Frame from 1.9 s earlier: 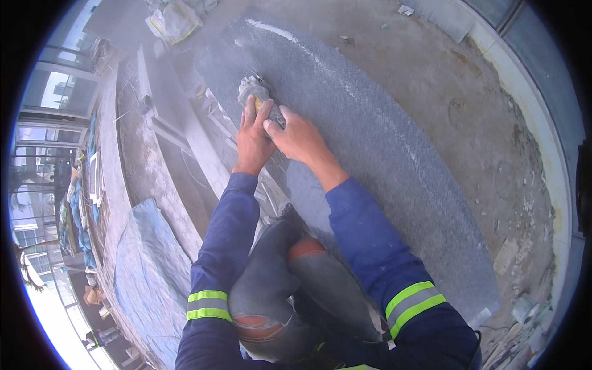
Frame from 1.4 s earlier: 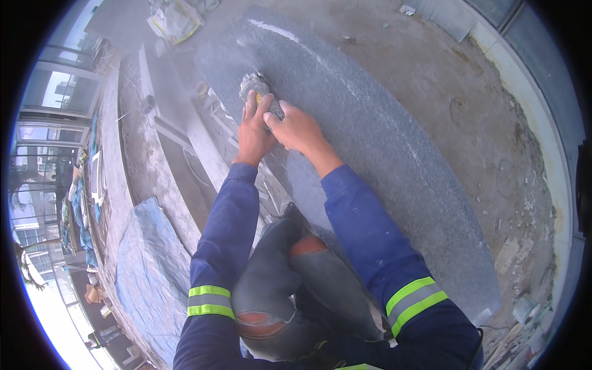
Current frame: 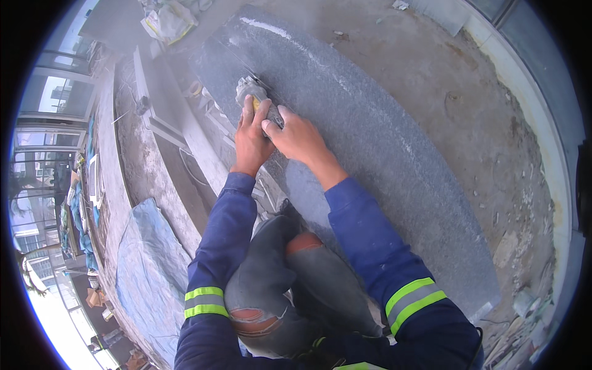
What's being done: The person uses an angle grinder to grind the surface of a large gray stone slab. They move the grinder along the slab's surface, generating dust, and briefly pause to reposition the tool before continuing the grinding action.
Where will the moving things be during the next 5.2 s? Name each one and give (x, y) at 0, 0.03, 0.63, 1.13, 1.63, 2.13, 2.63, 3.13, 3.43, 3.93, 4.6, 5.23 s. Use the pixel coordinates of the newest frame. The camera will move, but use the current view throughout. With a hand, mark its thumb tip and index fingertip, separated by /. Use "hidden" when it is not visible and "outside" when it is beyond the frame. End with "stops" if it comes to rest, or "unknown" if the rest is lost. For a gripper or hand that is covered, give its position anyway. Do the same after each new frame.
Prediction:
left hand: (277, 130)/(267, 100) (277, 130)/(267, 100) (270, 118)/(267, 92) (276, 123)/(269, 93) (275, 124)/(269, 93) (275, 123)/(270, 95) (276, 127)/(272, 97) (275, 127)/(273, 99) (276, 129)/(274, 101) (276, 129)/(274, 100) (277, 132)/(275, 103) (279, 135)/(278, 106)
right hand: (266, 125)/(286, 111) (266, 124)/(286, 111) (264, 113)/(283, 102) (266, 115)/(284, 106) (266, 115)/(284, 106) (267, 116)/(285, 107) (269, 119)/(287, 108) (274, 116)/(288, 107) (275, 118)/(288, 112) (275, 117)/(288, 111) (277, 122)/(291, 114) (280, 126)/(295, 109)

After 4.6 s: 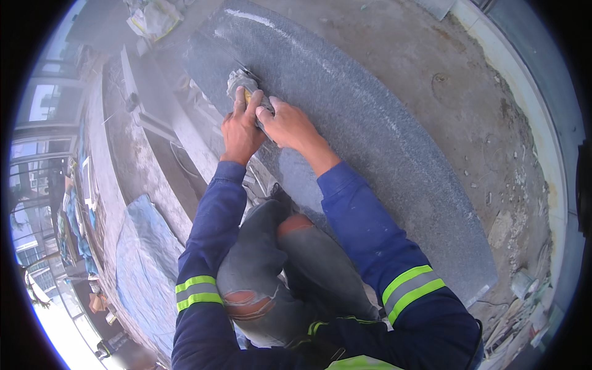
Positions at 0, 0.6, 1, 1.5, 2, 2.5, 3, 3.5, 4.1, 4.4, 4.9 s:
dusty angle grinder: (250, 92) (251, 94) (252, 94) (255, 95) (255, 97) (256, 97) (257, 98) (258, 100) (256, 97) (259, 100) (260, 101)
left hand: (264, 121)/(261, 93) (266, 124)/(263, 95) (268, 124)/(266, 96) (268, 129)/(265, 98) (268, 125)/(266, 98) (268, 127)/(264, 98) (268, 129)/(267, 100) (271, 132)/(271, 103) (270, 129)/(272, 99) (271, 134)/(274, 104) (271, 135)/(276, 106)
right hand: (263, 111)/(277, 103) (266, 115)/(281, 98) (267, 115)/(280, 106) (267, 117)/(283, 104) (266, 119)/(281, 107) (266, 119)/(278, 112) (267, 120)/(282, 109) (272, 121)/(285, 113) (270, 118)/(284, 105) (274, 123)/(287, 113) (276, 124)/(290, 109)

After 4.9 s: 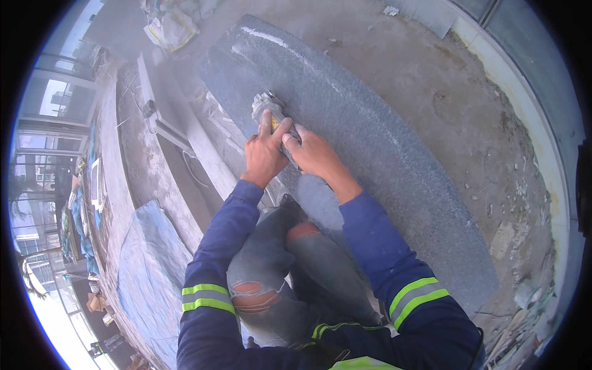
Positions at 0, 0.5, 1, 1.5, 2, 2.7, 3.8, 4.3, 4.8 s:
dusty angle grinder: (275, 116) (275, 116) (275, 118) (278, 120) (278, 119) (279, 120) (282, 123) stops
left hand: (284, 148)/(289, 121) (284, 148)/(289, 121) (285, 150)/(290, 123) (284, 152)/(294, 126) (283, 150)/(293, 124) (285, 151)/(295, 126) (286, 155)/(297, 128) stops
right hand: (289, 138)/(301, 125) (289, 138)/(300, 131) (290, 141)/(303, 129) (294, 144)/(305, 136) (292, 142)/(304, 128) (295, 144)/(305, 134) (296, 148)/(307, 136) stops

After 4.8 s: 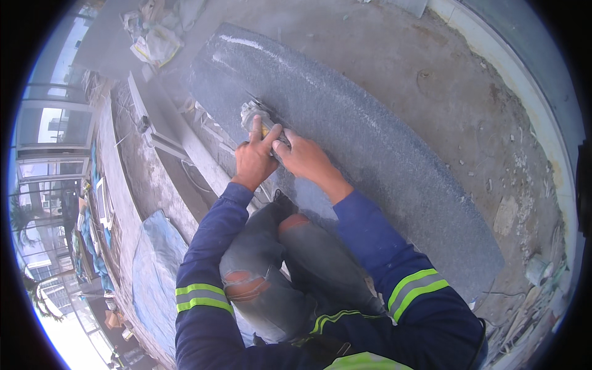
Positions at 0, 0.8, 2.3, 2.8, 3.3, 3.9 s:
dusty angle grinder: (265, 123) (267, 126) (265, 122) (275, 134) (264, 122) (278, 138)
left hand: (270, 154)/(279, 127) (272, 156)/(281, 130) (270, 152)/(277, 124) (279, 163)/(290, 138) (270, 149)/(278, 124) (283, 167)/(293, 142)
right hand: (277, 144)/(289, 135) (281, 148)/(292, 137) (275, 142)/(287, 130) (289, 160)/(301, 145) (276, 142)/(287, 129) (293, 164)/(305, 148)

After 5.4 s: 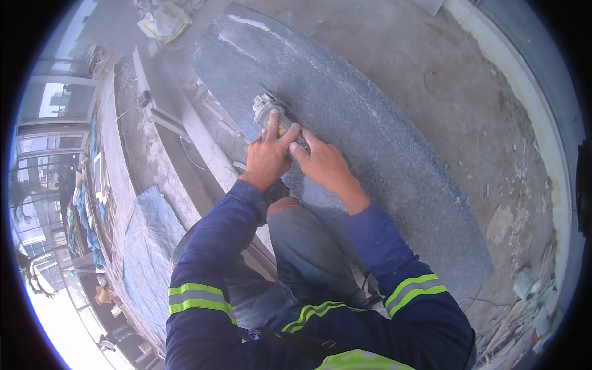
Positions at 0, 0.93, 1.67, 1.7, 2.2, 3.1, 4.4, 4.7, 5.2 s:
dusty angle grinder: (279, 119) (279, 118) (282, 126) (281, 124) (270, 107) (276, 115) stops
left hand: (284, 151)/(297, 126) (278, 151)/(294, 124) (283, 157)/(297, 132) (283, 156)/(296, 132) (272, 136)/(285, 111) (279, 149)/(294, 121) stops
right hand: (294, 146)/(307, 130) (291, 144)/(303, 132) (295, 154)/(306, 138) (294, 153)/(306, 137) (281, 129)/(294, 116) (290, 140)/(303, 127) stops

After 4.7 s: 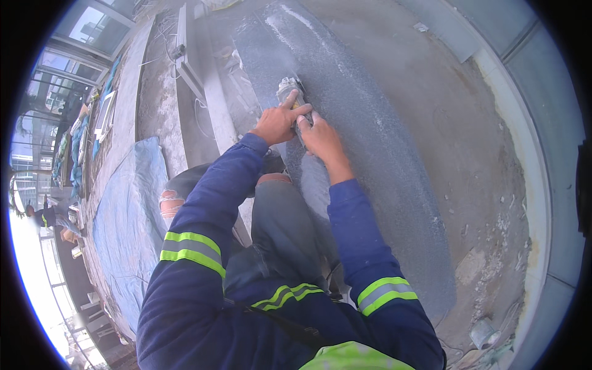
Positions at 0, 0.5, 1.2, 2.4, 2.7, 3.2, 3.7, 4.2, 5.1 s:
dusty angle grinder: (296, 100) (297, 99) (299, 106) (299, 103) (301, 109) stops
left hand: (292, 130)/(311, 107) (290, 128)/(311, 107) (292, 134)/(310, 116) (292, 129)/(312, 111) (293, 137)/(313, 119) (293, 139)/(313, 119) (294, 146)/(315, 125) (298, 137)/(316, 116) (294, 142)/(312, 124)
right hand: (303, 120)/(314, 113) (302, 120)/(313, 114) (304, 128)/(315, 120) (303, 124)/(315, 122) (305, 132)/(317, 127) (306, 133)/(319, 127) (308, 139)/(321, 132) (309, 127)/(320, 122) (307, 140)/(319, 133)

